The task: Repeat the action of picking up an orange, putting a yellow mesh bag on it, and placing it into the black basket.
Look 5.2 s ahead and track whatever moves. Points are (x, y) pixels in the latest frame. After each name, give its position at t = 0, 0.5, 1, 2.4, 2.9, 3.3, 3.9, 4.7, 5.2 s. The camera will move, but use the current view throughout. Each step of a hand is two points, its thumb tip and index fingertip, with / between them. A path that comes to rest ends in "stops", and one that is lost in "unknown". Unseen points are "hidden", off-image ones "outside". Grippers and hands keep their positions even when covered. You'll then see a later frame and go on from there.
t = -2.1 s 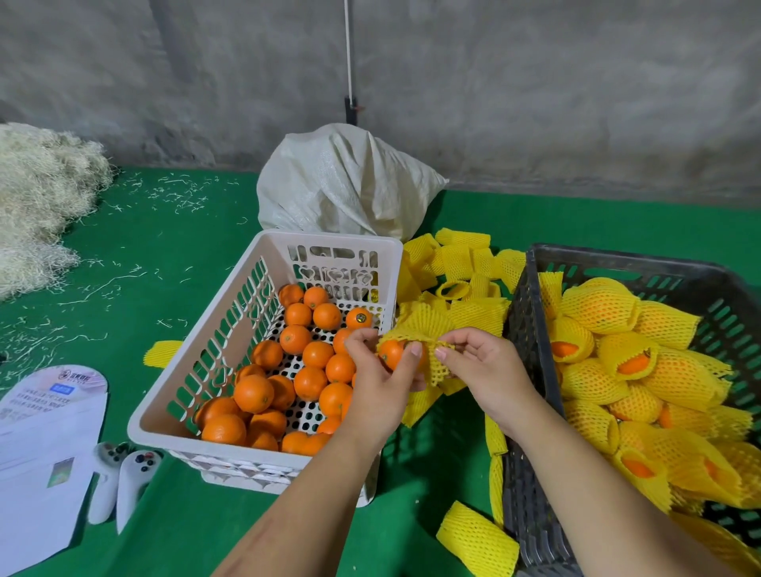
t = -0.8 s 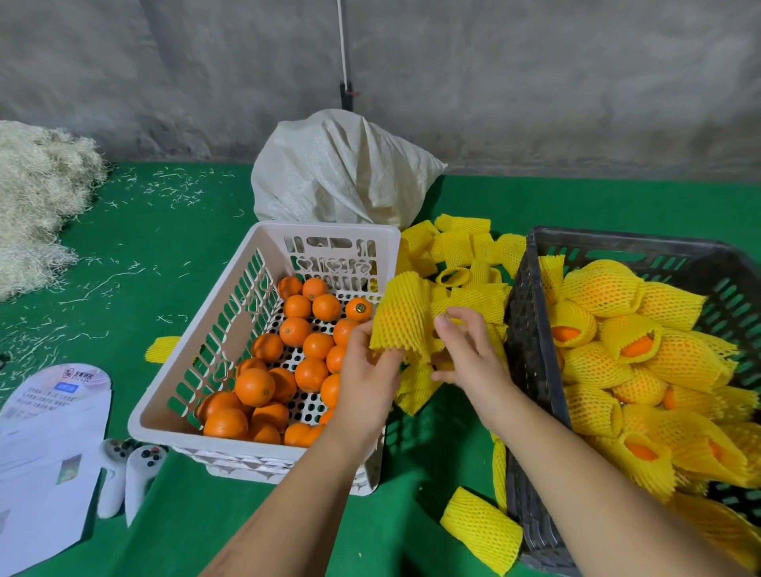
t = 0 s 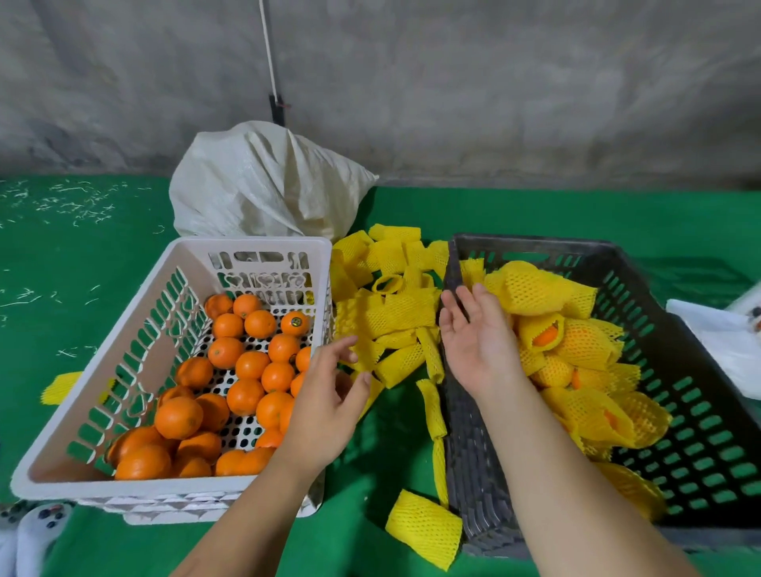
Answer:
orange: (449, 390) (555, 442) stops
yellow mesh sleeve: (449, 386) (555, 446) stops
orange: hidden hidden (298, 416) (322, 398) (338, 413) (317, 394) (328, 378) (313, 372) (325, 370)
yellow mesh sleeve: (424, 528) (424, 528) (422, 537) (344, 384) (348, 361) (332, 374) (328, 373) (319, 358) (326, 363)
left hand: (365, 371)/(358, 337) (308, 345)/(310, 342) (293, 453)/(301, 392) (319, 424)/(313, 378) (334, 431)/(346, 377) (324, 389)/(292, 362) (337, 390)/(316, 352) (308, 351)/(304, 337) (320, 379)/(312, 350)
right hand: (467, 290)/(478, 287) (388, 423)/(389, 403) (408, 537)/(415, 513) (359, 387)/(364, 367) (361, 378)/(355, 364) (351, 388)/(345, 380) (343, 390)/(342, 377) (331, 391)/(328, 372) (326, 399)/(318, 384)

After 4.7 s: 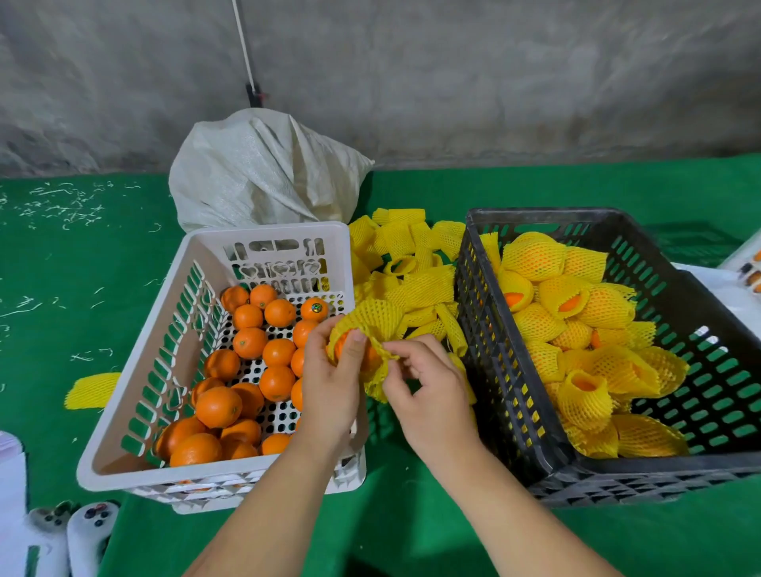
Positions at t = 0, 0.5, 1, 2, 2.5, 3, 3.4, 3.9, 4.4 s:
orange: (359, 349) (369, 347) (418, 343) (574, 398) stops
yellow mesh sleeve: (369, 333) (372, 339) (418, 340) (574, 398) stops
orange: hidden hidden hidden (315, 392) (313, 391) (310, 389) (339, 320) (417, 377) (406, 354)
yellow mesh sleeve: hidden hidden hidden (421, 339) (421, 339) (402, 332) (411, 316) (411, 325) (403, 318)
left hand: (361, 326)/(350, 315) (372, 353)/(357, 327) (408, 382)/(392, 325) (322, 418)/(322, 375) (312, 399)/(308, 367) (316, 394)/(308, 366) (352, 325)/(327, 305) (417, 373)/(420, 352) (407, 353)/(403, 337)
right hand: (388, 362)/(382, 345) (383, 370)/(376, 356) (389, 358)/(431, 320) (451, 334)/(448, 298) (458, 405)/(459, 391) (402, 341)/(394, 328) (418, 325)/(409, 293) (417, 318)/(425, 316) (409, 323)/(416, 321)

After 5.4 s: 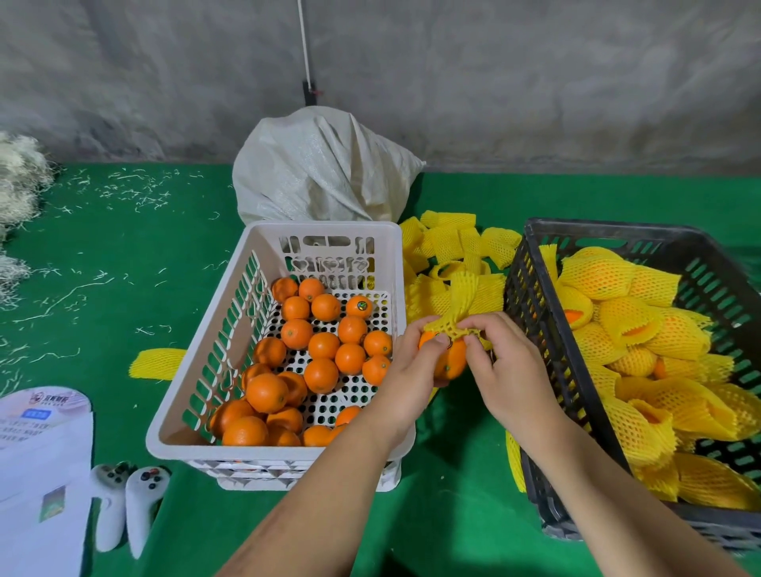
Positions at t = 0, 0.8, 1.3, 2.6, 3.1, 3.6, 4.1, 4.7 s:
orange: (441, 355) (422, 342) (420, 344) (424, 338) (443, 352) (594, 318) (600, 310) (596, 371)
yellow mesh sleeve: (455, 306) (427, 305) (418, 316) (423, 328) (444, 349) (593, 315) (599, 306) (599, 372)
left hand: (441, 332)/(447, 316) (437, 350)/(414, 315) (435, 370)/(395, 312) (438, 365)/(408, 326) (434, 384)/(424, 334) (436, 377)/(420, 339) (424, 361)/(408, 335) (380, 409)/(374, 379)
right hand: (471, 335)/(460, 324) (456, 344)/(443, 323) (456, 343)/(448, 320) (449, 366)/(454, 336) (458, 353)/(469, 326) (562, 308)/(606, 297) (577, 306)/(600, 299) (436, 417)/(422, 397)

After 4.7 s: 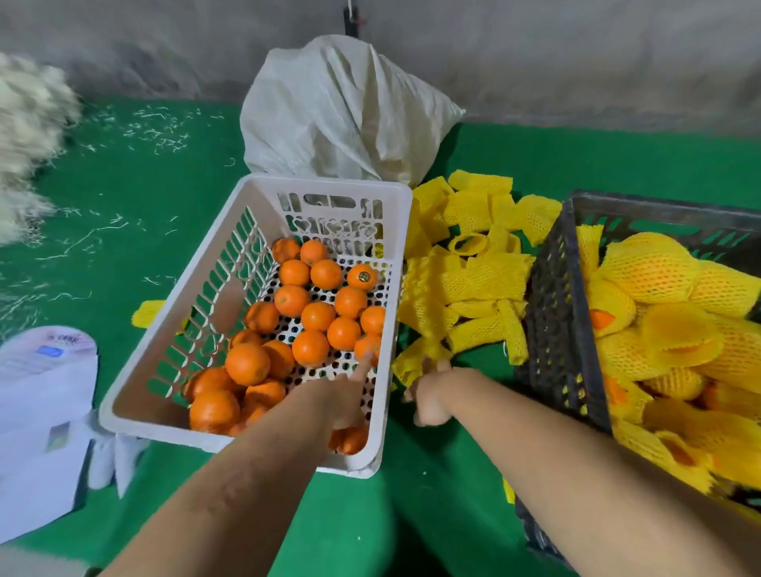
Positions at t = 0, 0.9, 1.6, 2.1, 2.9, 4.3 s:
orange: hidden (360, 316) (437, 347) (420, 347) (425, 345) (403, 318)
yellow mesh sleeve: (420, 360) (454, 299) (450, 302) (455, 306) (424, 295) (411, 280)
left hand: (365, 394)/(365, 360) (377, 308)/(364, 287) (459, 345)/(441, 308) (435, 326)/(428, 312) (422, 319)/(429, 298) (426, 334)/(405, 289)
right hand: (424, 412)/(415, 386) (453, 329)/(455, 282) (470, 327)/(454, 277) (480, 309)/(482, 305) (445, 318)/(447, 318) (443, 321)/(434, 293)

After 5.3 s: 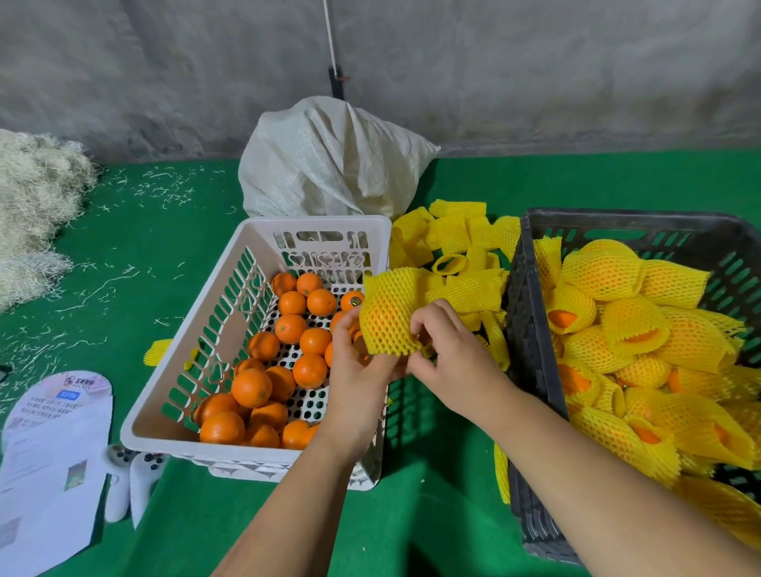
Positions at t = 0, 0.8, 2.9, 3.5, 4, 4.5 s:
orange: (388, 322) (409, 331) (590, 341) stops
yellow mesh sleeve: (391, 312) (411, 325) (590, 340) stops
orange: hidden hidden hidden (346, 305) (411, 350) (420, 358)
yellow mesh sleeve: hidden hidden (454, 359) (412, 334) (436, 332) (425, 317)
left hand: (402, 341)/(375, 306) (408, 346)/(391, 310) (352, 387)/(360, 363) (352, 301)/(335, 290) (423, 356)/(406, 323) (431, 359)/(421, 333)
right hand: (415, 351)/(415, 334) (391, 363)/(400, 309) (476, 380)/(468, 357) (425, 351)/(406, 321) (443, 324)/(449, 307) (424, 323)/(425, 318)

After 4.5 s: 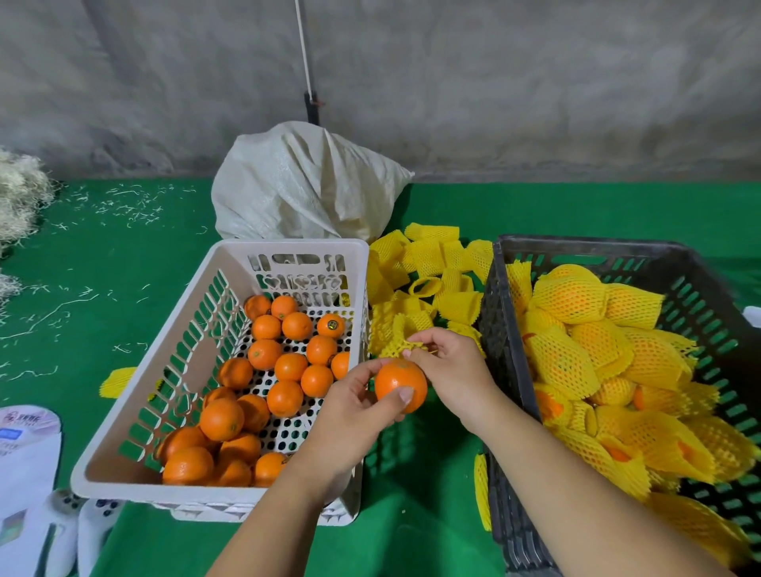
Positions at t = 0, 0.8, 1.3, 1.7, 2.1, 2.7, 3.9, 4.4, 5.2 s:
orange: (401, 385) (378, 357) (374, 363) (381, 352) (380, 352) (392, 354) hidden (524, 298) (524, 298)
yellow mesh sleeve: (404, 343) (393, 330) (371, 348) (380, 339) (381, 340) (392, 348) hidden (524, 294) (524, 294)
left hand: (413, 387)/(402, 359) (390, 378)/(367, 332) (396, 375)/(356, 328) (395, 360)/(380, 337) (395, 350)/(377, 337) (388, 390)/(370, 336) (386, 372)/(385, 348) (323, 416)/(323, 384) (326, 457)/(332, 446)
right hand: (404, 349)/(405, 343) (397, 360)/(395, 341) (401, 361)/(386, 332) (418, 341)/(400, 323) (410, 343)/(396, 317) (372, 368)/(383, 328) (468, 309)/(505, 259) (408, 390)/(407, 347) (425, 404)/(407, 387)

